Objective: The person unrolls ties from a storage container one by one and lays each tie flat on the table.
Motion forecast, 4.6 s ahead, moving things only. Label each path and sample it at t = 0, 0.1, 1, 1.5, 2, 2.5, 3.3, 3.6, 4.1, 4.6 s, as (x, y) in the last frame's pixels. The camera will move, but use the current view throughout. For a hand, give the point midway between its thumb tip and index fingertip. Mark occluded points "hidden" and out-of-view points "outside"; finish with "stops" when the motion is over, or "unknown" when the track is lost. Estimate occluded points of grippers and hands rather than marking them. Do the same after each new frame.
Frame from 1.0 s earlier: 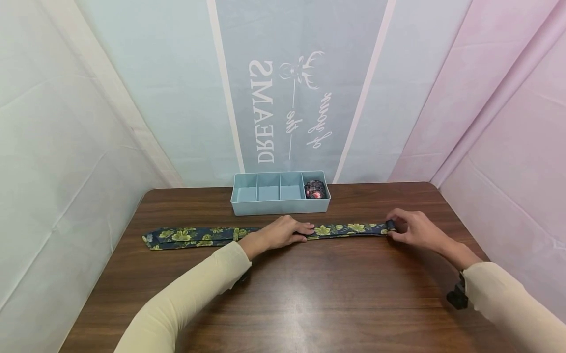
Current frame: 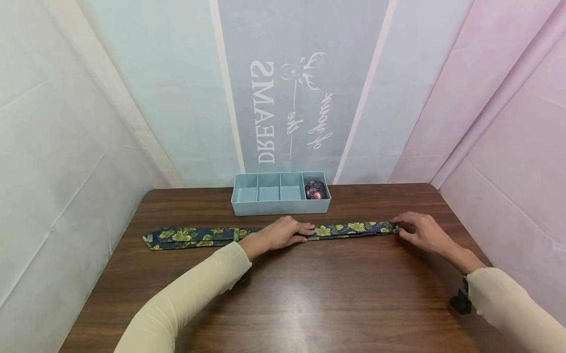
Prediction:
left hand: (317, 237) (317, 237) (317, 237) (317, 238) (317, 237) (308, 225) (272, 189) (265, 186) stops
right hand: (402, 227) (402, 228) (403, 227) (402, 227) (403, 219) (395, 206) (361, 189) (347, 186) (331, 184) (323, 186)

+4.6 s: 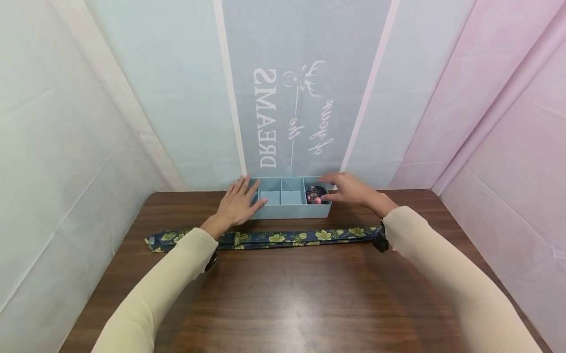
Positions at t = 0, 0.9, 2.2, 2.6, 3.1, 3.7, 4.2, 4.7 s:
dark tie with pink floral pattern: (316, 195) (316, 194) (316, 193) (317, 192) (317, 190) (315, 192) (312, 201) (310, 214)
right hand: (323, 190) (316, 193) (318, 191) (318, 187) (319, 184) (317, 186) (314, 197) (311, 208)

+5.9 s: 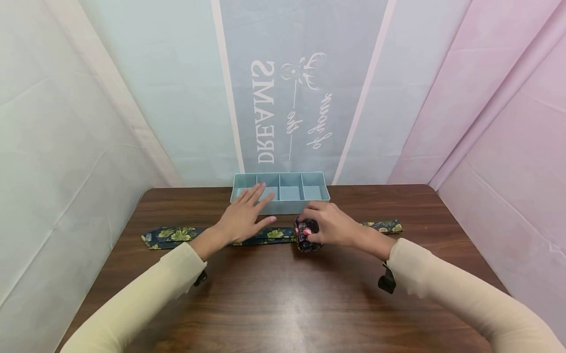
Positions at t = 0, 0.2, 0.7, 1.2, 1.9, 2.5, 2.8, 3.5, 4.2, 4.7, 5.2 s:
dark tie with pink floral pattern: (308, 235) (307, 242) (304, 252) (302, 255) (302, 255) (302, 256) (301, 256) (300, 258) (301, 259) (306, 258) (310, 257)
left hand: (278, 207) (280, 213) (289, 232) (294, 245) (298, 253) (294, 254) (293, 255) (288, 258) (286, 257) (301, 265) (299, 267)
right hand: (307, 231) (306, 237) (303, 248) (303, 251) (303, 252) (303, 253) (304, 255) (305, 257) (314, 255) (318, 254) (322, 255)

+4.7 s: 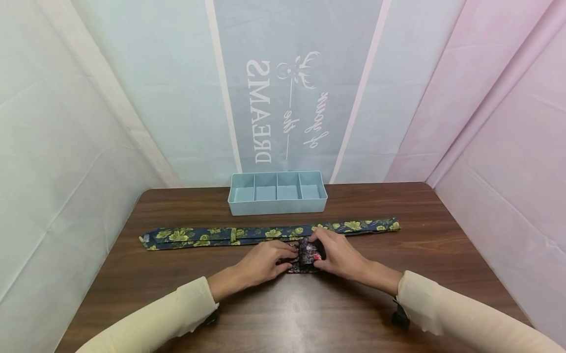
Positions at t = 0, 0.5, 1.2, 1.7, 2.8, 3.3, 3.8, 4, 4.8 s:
dark tie with pink floral pattern: (304, 257) (307, 256) (314, 258) (320, 259) (330, 260) (331, 260) (331, 261) (327, 262) (319, 263)
left hand: (299, 264) (297, 266) (298, 266) (297, 267) (299, 266) (321, 261) (321, 266) (318, 267) (293, 270)
right hand: (316, 253) (319, 254) (332, 252) (349, 253) (376, 256) stops

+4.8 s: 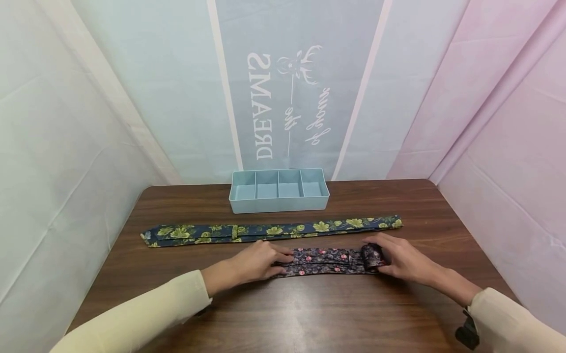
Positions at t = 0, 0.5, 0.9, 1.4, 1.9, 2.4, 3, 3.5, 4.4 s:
dark tie with pink floral pattern: (321, 261) (319, 261) (319, 260) (318, 258) (313, 257) (312, 257) (312, 256) (310, 257) (304, 255)
left hand: (295, 267) (288, 269) (286, 269) (279, 268) (274, 266) (300, 261) (301, 263) (294, 263) (273, 263)
right hand: (376, 257) (381, 257) (388, 256) (395, 254) (392, 255) (392, 255) (390, 254) (389, 254) (392, 250)

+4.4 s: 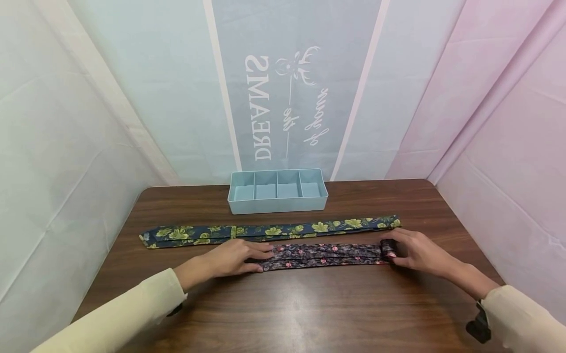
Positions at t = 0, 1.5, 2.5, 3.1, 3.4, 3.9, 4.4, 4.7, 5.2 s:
dark tie with pink floral pattern: (302, 256) (299, 255) (301, 254) (302, 254) (301, 254) (297, 255) (296, 255) (294, 255) (289, 254)
left hand: (272, 264) (267, 260) (297, 260) (295, 260) (293, 261) (283, 262) (278, 261) (275, 261) (265, 260)
right hand: (391, 250) (393, 250) (397, 249) (405, 249) (406, 249) (407, 247) (411, 247) stops

